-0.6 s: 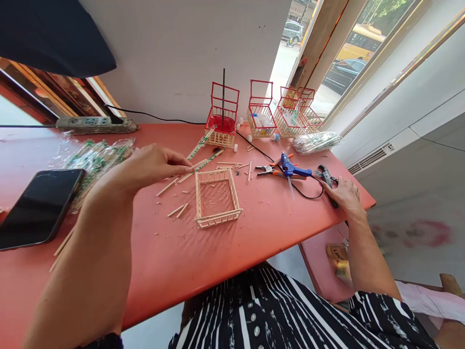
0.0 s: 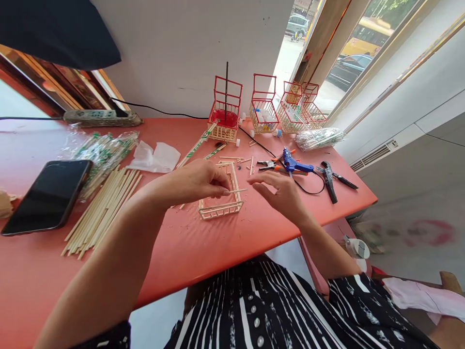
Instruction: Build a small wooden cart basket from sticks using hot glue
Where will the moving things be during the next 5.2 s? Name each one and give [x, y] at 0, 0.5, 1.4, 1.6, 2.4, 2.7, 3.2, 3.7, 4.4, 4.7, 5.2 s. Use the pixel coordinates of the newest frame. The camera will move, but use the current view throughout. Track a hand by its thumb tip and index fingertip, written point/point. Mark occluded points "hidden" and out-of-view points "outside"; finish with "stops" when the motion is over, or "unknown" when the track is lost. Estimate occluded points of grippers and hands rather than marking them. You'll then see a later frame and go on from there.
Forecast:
thin cut wooden stick: [237, 191] [233, 199] [234, 202] [234, 202] [234, 202] [233, 202] [232, 196] [222, 172] [259, 134] [248, 148] [240, 155]
left hand: [228, 194]/[225, 201] [221, 201]/[217, 209] [222, 203]/[215, 209] [224, 204]/[216, 210] [220, 203]/[213, 209] [220, 203]/[214, 209] [217, 196]/[216, 206] [219, 171]/[216, 178] [186, 175]/[180, 176] [185, 201]/[178, 204] [182, 205]/[180, 209]
right hand: [252, 183]/[246, 184] [246, 193]/[237, 195] [243, 202]/[237, 197] [243, 202]/[237, 198] [243, 202]/[237, 199] [243, 202]/[237, 199] [240, 201]/[236, 191] [227, 168]/[228, 175] [263, 143]/[259, 150] [253, 154]/[254, 161] [248, 164]/[245, 166]

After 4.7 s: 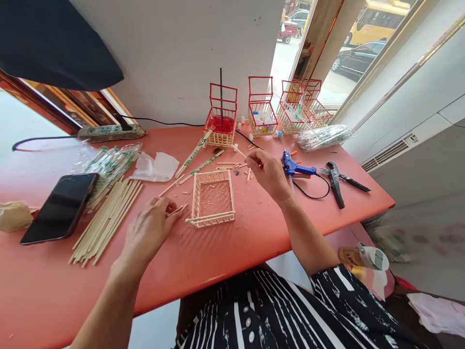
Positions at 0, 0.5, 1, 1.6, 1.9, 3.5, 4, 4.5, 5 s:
unpainted wooden basket frame: [213, 199] [213, 199] [213, 199] [213, 197] [215, 192] [215, 181] stops
thin cut wooden stick: [242, 153] [235, 160] [234, 177] hidden hidden hidden hidden hidden hidden
short wooden stick: [175, 210] [179, 213] [178, 210] hidden hidden [183, 216] [239, 221] [238, 214] [221, 206]
short wooden stick: [182, 209] [185, 212] hidden hidden hidden [187, 216] [241, 222] [237, 217] [237, 217]
short wooden stick: hidden hidden hidden hidden hidden hidden [247, 162] [247, 160] [231, 210]
left hand: [183, 208]/[177, 211] [180, 212]/[179, 216] [177, 212]/[176, 216] [196, 201]/[190, 198] [200, 195]/[194, 193] [187, 214]/[177, 218] [234, 218]/[235, 225] [233, 213]/[237, 211] [229, 211]/[232, 214]
right hand: [248, 159]/[249, 166] [245, 170]/[241, 172] [231, 182]/[243, 187] [230, 182]/[243, 186] [231, 178]/[242, 183] [249, 184]/[250, 191] [250, 169]/[252, 178] [247, 167]/[251, 178] [227, 218]/[229, 225]

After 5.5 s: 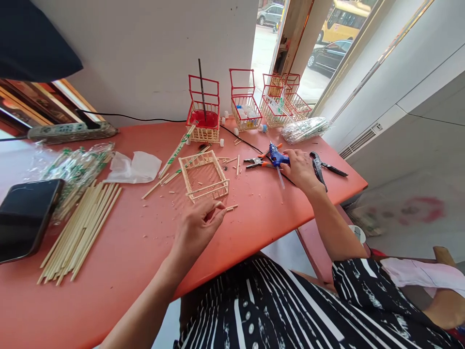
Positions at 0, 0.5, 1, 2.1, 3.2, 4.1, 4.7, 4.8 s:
blue hot glue gun: [278, 157] [279, 156] [299, 148] [263, 199] stops
left hand: [223, 209]/[223, 212] [223, 211]/[225, 215] [221, 211]/[223, 215] [222, 203]/[219, 202] stops
right hand: [283, 164]/[283, 154] [286, 166]/[280, 154] [289, 156]/[287, 154] [258, 214]/[262, 221] [258, 213]/[268, 222] stops

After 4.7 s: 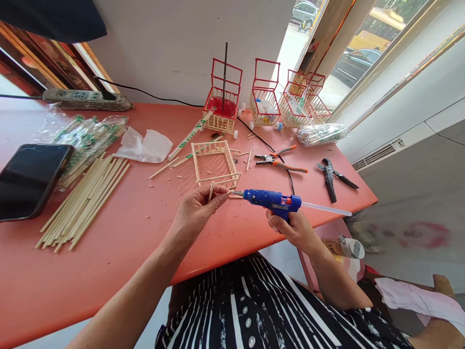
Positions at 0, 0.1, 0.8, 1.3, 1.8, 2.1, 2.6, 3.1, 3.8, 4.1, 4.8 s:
blue hot glue gun: [275, 201] [275, 200] [275, 202] [276, 202] [274, 209] [265, 218] [268, 217] [309, 171] [293, 159] stops
short wooden stick: [211, 191] [211, 191] [212, 191] [214, 192] [213, 192] [213, 193] [212, 192] [216, 195] [214, 195] [207, 192] [201, 191]
left hand: [232, 196]/[228, 195] [232, 196]/[229, 195] [233, 194]/[231, 196] [233, 194]/[232, 197] [233, 195]/[232, 196] [235, 196]/[233, 198] [231, 194]/[231, 197] [237, 200]/[234, 199] [232, 200]/[232, 199] [229, 198]/[226, 196] [228, 193]/[219, 195]
right hand: [268, 215]/[275, 224] [268, 214]/[274, 224] [270, 216]/[275, 224] [270, 213]/[277, 222] [267, 218]/[270, 215] [266, 218]/[263, 210] [273, 216]/[268, 208] [298, 183]/[305, 165] [296, 168]/[296, 158] [298, 158]/[293, 153] [223, 194]/[227, 195]

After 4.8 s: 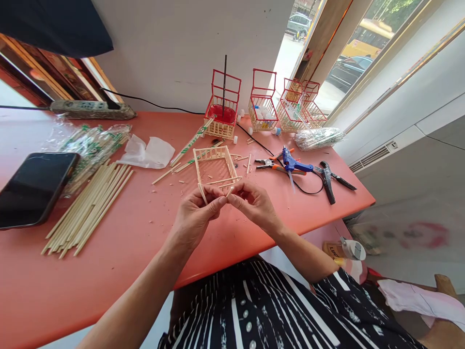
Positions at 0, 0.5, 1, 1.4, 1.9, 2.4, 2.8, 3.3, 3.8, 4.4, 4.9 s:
short wooden stick: [203, 195] [216, 191] [222, 191] [223, 191] [225, 193] stops
short wooden stick: [230, 192] [249, 183] [239, 191] [234, 190] stops
left hand: [229, 196]/[221, 199] [226, 193]/[231, 196] [230, 195]/[223, 198] [230, 195]/[225, 200] [231, 195]/[225, 202] stops
right hand: [225, 197]/[229, 198] [250, 188]/[252, 191] [243, 194]/[244, 197] [240, 193]/[240, 197] [236, 195]/[238, 198] [238, 194]/[238, 199] [240, 194]/[240, 199] stops

